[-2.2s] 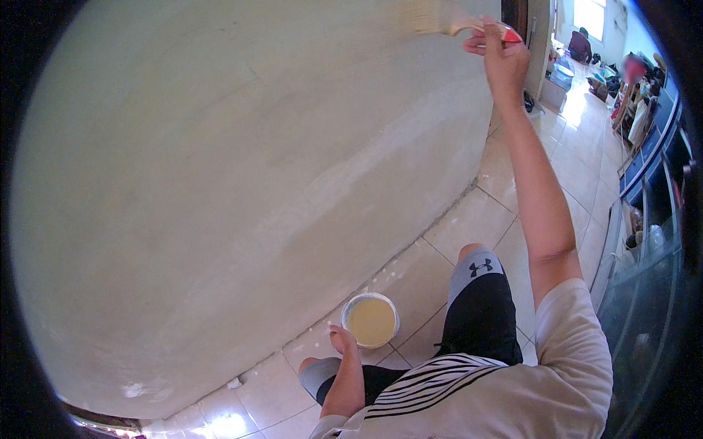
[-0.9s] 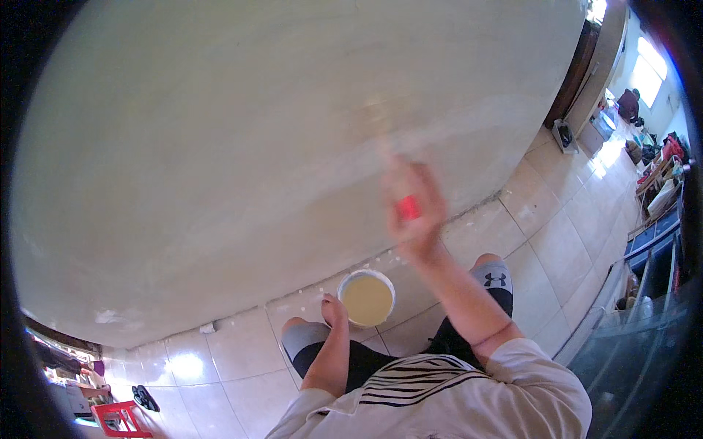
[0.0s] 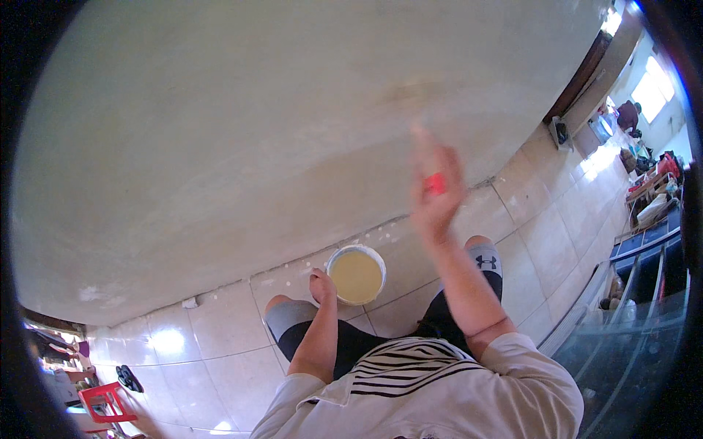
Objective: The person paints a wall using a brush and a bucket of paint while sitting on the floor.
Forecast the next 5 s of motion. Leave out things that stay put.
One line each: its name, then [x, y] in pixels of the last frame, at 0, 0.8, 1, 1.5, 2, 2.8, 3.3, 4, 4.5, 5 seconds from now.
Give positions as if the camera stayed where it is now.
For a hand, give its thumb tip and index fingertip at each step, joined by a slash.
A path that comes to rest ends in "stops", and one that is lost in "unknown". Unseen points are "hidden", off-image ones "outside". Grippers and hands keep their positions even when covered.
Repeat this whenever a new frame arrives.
wooden paintbrush with red tip: [422, 132] [363, 262] [351, 269] [354, 267] [359, 265] [379, 260] [367, 166] [494, 57] [193, 155] [500, 60]
right hand: [425, 166]/[430, 141] [367, 260]/[372, 257] [348, 267]/[357, 265] [350, 265]/[360, 267] [360, 258]/[364, 261] [406, 253]/[401, 256] [427, 166]/[407, 166] [531, 83]/[524, 70] [225, 201]/[209, 157] [519, 84]/[523, 71]

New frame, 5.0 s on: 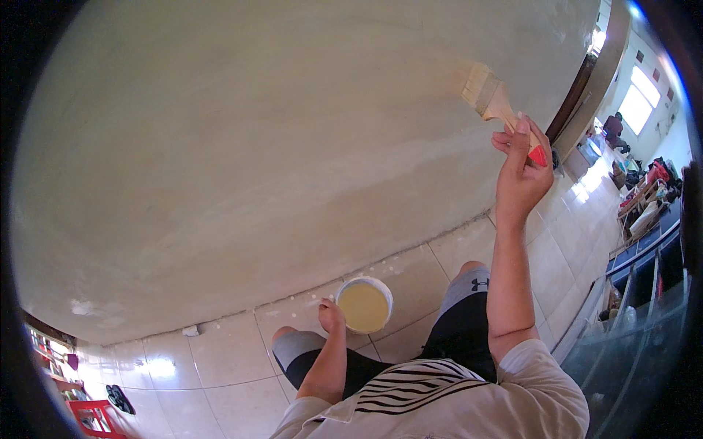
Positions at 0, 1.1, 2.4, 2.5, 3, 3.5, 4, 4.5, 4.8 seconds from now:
wooden paintbrush with red tip: [500, 108] [469, 92] [309, 204] [380, 174] [405, 179] [429, 188] [342, 220] [440, 206] [419, 251]
right hand: [514, 127]/[517, 116] [474, 120]/[487, 101] [325, 239]/[331, 207] [395, 203]/[402, 181] [394, 209]/[411, 179] [438, 211]/[442, 199] [347, 257]/[354, 231] [453, 226]/[453, 216] [436, 258]/[433, 253]

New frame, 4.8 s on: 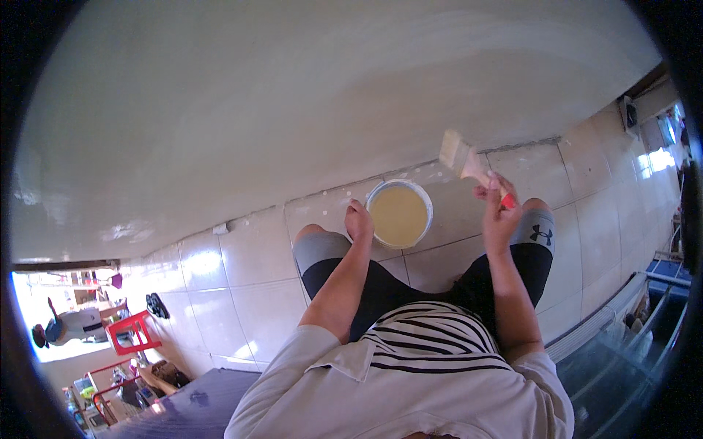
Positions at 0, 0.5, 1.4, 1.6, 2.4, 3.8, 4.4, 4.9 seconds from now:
wooden paintbrush with red tip: [473, 167] [417, 204] [396, 204] [396, 204] [420, 206] [437, 134] [430, 144] [382, 156]
right hand: [494, 183]/[491, 174] [430, 206]/[431, 201] [392, 201]/[401, 202] [393, 201]/[402, 203] [447, 191]/[442, 199] [467, 160]/[463, 144] [429, 180]/[440, 155] [400, 192]/[404, 166]

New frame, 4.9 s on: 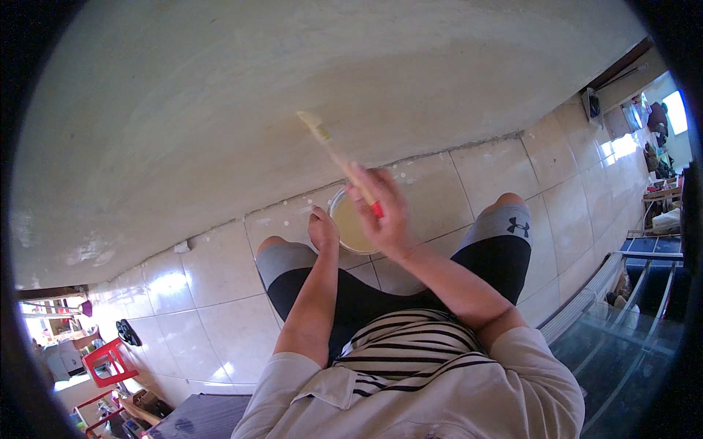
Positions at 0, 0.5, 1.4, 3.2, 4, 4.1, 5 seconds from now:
wooden paintbrush with red tip: [336, 156] [434, 131] [474, 119] [336, 136] [291, 172] [352, 152] [424, 148]
right hand: [359, 194]/[361, 165] [430, 165]/[440, 143] [468, 152]/[482, 131] [363, 175]/[363, 143] [313, 212]/[309, 178] [373, 187]/[372, 161] [429, 174]/[434, 157]

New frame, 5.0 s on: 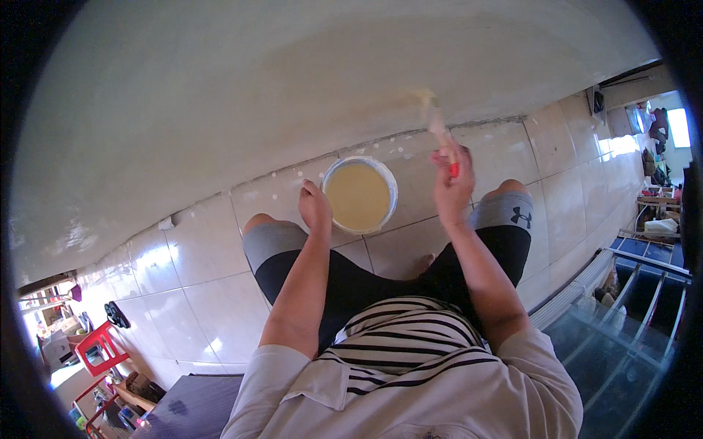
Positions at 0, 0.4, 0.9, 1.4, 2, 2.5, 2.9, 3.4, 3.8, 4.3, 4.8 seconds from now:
wooden paintbrush with red tip: [438, 127] [373, 183] [363, 185] [374, 185] [388, 188] [386, 190] [390, 193] [391, 144] [442, 77] [454, 83] [287, 118]
right hand: [441, 155]/[449, 138] [383, 186]/[387, 181] [360, 183]/[369, 186] [382, 180]/[383, 181] [424, 177]/[417, 184] [420, 180]/[413, 186] [421, 202]/[414, 195] [434, 171]/[423, 155] [486, 115]/[474, 101] [453, 139]/[461, 110] [336, 172]/[326, 136]

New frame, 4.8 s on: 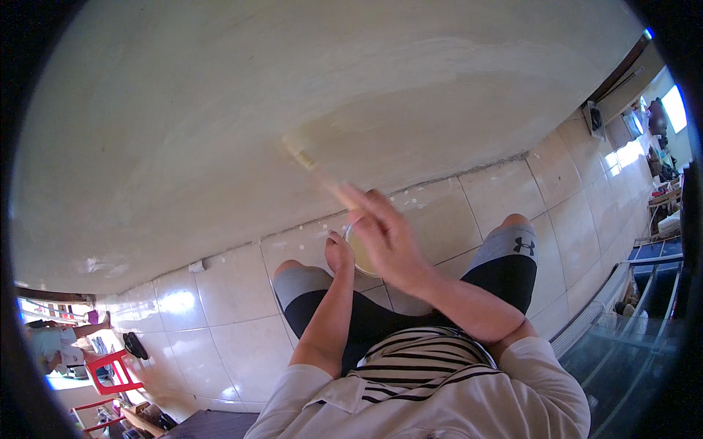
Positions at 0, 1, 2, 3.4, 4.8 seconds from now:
wooden paintbrush with red tip: [323, 177] [290, 187] [371, 163] [454, 158] [452, 160]
right hand: [360, 216]/[351, 190] [322, 235]/[317, 195] [397, 217]/[394, 173] [472, 188]/[465, 178] [438, 186]/[446, 173]

